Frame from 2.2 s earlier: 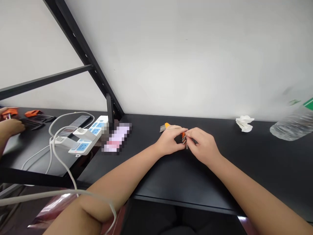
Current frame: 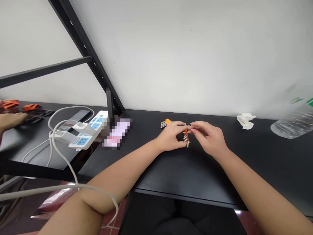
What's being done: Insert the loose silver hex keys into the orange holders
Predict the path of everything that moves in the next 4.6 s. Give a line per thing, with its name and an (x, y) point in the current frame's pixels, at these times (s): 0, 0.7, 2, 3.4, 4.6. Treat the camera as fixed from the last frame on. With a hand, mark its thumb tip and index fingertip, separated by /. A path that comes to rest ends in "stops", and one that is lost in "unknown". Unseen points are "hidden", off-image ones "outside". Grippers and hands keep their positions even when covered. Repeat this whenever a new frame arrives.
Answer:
tiny silver hex key: hidden hidden hidden (198, 139) (190, 128)
right hand: (194, 131)/(191, 127) (192, 135)/(185, 134) (189, 132)/(185, 132) (201, 131)/(193, 130) (195, 129)/(190, 123)

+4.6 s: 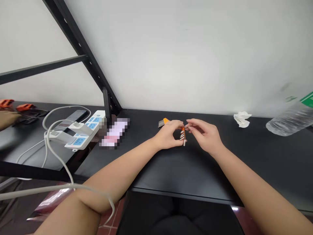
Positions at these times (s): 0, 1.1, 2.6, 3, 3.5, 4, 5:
right hand: (191, 128)/(187, 122) (190, 130)/(184, 126) (190, 131)/(180, 126) (188, 132)/(180, 129) (184, 129)/(182, 129) (189, 126)/(192, 123) (188, 135)/(192, 130)

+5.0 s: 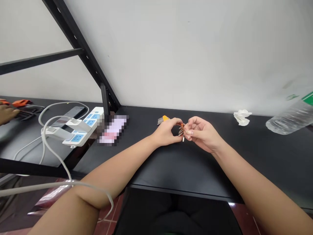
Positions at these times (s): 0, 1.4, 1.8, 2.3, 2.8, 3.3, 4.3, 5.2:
orange holder with hex keys: (181, 129) (177, 128) (177, 126) stops
large silver hex key: hidden (183, 128) (183, 128) (183, 130) (188, 127) (187, 129) (185, 135) (185, 135)
left hand: (182, 137)/(183, 126) (181, 129)/(181, 126) (182, 129)/(181, 123) (178, 129)/(179, 125) (179, 129)/(180, 124) (181, 129)/(182, 124) (178, 129)/(181, 122) (178, 128)/(180, 121)
right hand: (187, 132)/(191, 127) (183, 128)/(184, 127) (182, 131)/(184, 130) (190, 133)/(187, 132) (194, 130)/(191, 129) (184, 133)/(181, 127) (194, 132)/(190, 130) (192, 134)/(188, 131)

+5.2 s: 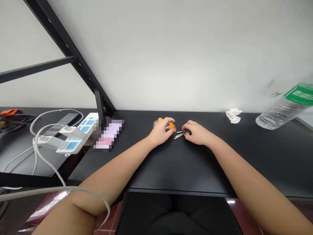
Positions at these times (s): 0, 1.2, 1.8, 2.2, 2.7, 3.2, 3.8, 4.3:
small silver hex key: hidden hidden (178, 126) (178, 126) (178, 122) (177, 122) (183, 129) (185, 128)
right hand: (187, 134)/(183, 132) (188, 132)/(183, 133) (180, 131)/(179, 127) (183, 130)/(178, 126) (179, 127)/(178, 123) (182, 126)/(176, 123) (191, 128)/(186, 128) (192, 127)/(190, 130)

